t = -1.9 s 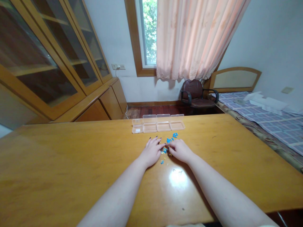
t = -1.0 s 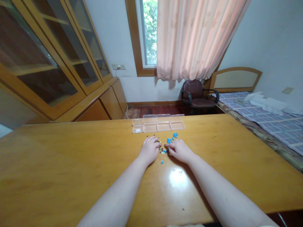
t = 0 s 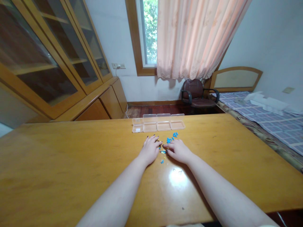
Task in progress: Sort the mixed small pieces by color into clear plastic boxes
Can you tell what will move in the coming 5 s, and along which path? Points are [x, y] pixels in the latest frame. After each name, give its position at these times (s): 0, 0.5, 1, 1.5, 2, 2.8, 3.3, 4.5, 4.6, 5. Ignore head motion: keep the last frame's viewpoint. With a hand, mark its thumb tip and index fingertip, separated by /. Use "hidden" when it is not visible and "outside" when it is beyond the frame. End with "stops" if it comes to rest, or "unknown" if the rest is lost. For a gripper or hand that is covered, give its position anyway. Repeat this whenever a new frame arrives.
left hand: [157, 147]/[163, 144] [158, 148]/[162, 150] [158, 148]/[164, 144] [159, 149]/[164, 150] [159, 149]/[164, 149] [159, 150]/[163, 152] [158, 148]/[164, 148] [165, 155]/[168, 147] [166, 156]/[166, 143] [164, 153]/[163, 140]
right hand: [168, 150]/[164, 147] [170, 145]/[166, 144] [170, 147]/[165, 145] [170, 146]/[165, 145] [169, 149]/[165, 150] [168, 151]/[171, 156] [168, 151]/[171, 156] [170, 144]/[174, 151] stops

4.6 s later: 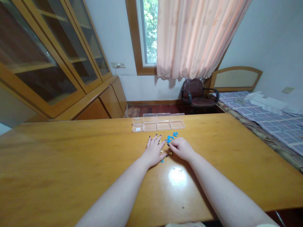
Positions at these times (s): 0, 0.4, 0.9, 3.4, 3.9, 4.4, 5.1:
left hand: [166, 155]/[166, 143] [164, 152]/[163, 140] [163, 155]/[162, 139] [159, 149]/[165, 146] [160, 149]/[164, 142] [155, 142]/[158, 138] [155, 144]/[156, 136]
right hand: [169, 144]/[174, 151] [168, 146]/[173, 152] [167, 148]/[172, 153] [169, 150]/[170, 154] [167, 153]/[169, 156] [165, 167]/[161, 164] [170, 143]/[169, 137]

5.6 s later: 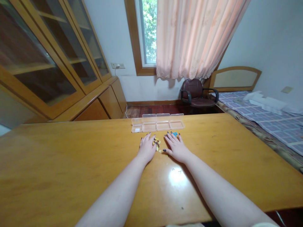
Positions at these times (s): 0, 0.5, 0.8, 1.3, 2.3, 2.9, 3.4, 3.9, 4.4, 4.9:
pile of mixed yellow, cream and brown pieces: [157, 144] [157, 144] [157, 144] [159, 145] [160, 146] [160, 146] [164, 151] [165, 149] [159, 149] [162, 149]
left hand: [154, 144]/[155, 136] [155, 144]/[153, 135] [157, 145]/[156, 136] [161, 150]/[161, 139] [161, 148]/[161, 138] [158, 145]/[159, 136] [169, 157]/[168, 142] [166, 153]/[168, 141] [152, 143]/[156, 141] [152, 145]/[157, 144]
right hand: [164, 149]/[165, 137] [167, 145]/[172, 134] [168, 145]/[172, 134] [167, 147]/[169, 137] [167, 148]/[178, 138] [159, 159]/[166, 143] [172, 138]/[171, 131] [167, 135]/[165, 130] [168, 143]/[162, 140] [168, 143]/[163, 140]

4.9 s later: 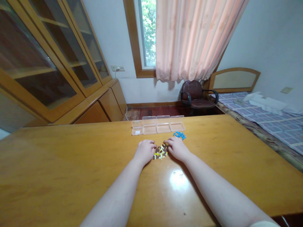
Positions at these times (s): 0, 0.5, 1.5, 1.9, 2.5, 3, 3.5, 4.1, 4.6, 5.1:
left hand: [153, 148]/[158, 147] [155, 150]/[157, 144] [158, 151]/[162, 147] [159, 151]/[164, 146] [160, 149]/[161, 143] [159, 148]/[161, 143] [159, 149]/[160, 141] [155, 147]/[159, 144] [155, 147]/[159, 147] [156, 148]/[160, 148]

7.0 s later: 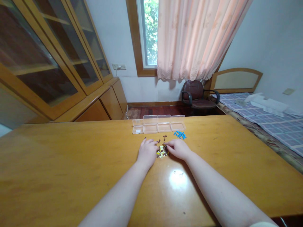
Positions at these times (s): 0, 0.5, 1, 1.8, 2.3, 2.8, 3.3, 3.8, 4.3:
left hand: [157, 150]/[160, 151] [155, 148]/[159, 145] [156, 149]/[159, 144] [157, 149]/[161, 142] [157, 148]/[161, 142] [156, 147]/[161, 145] [156, 146]/[160, 146] [160, 152]/[167, 147] [157, 148]/[162, 146]
right hand: [167, 146]/[164, 146] [165, 150]/[162, 151] [163, 150]/[161, 144] [163, 149]/[160, 150] [163, 148]/[161, 142] [165, 146]/[162, 140] [164, 148]/[160, 140] [172, 136]/[170, 142] [168, 140]/[167, 145]

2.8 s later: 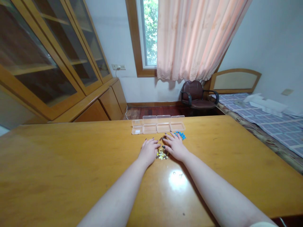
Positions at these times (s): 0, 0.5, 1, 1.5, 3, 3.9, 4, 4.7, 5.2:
left hand: [156, 148]/[161, 145] [155, 147]/[160, 147] [160, 153]/[166, 148] [157, 149]/[162, 146] [157, 150]/[163, 147] [157, 150]/[162, 145] [156, 149]/[161, 145] [156, 148]/[161, 143] [160, 151]/[165, 151]
right hand: [164, 147]/[162, 140] [163, 148]/[159, 140] [172, 137]/[170, 142] [168, 140]/[166, 145] [166, 143]/[167, 148] stops

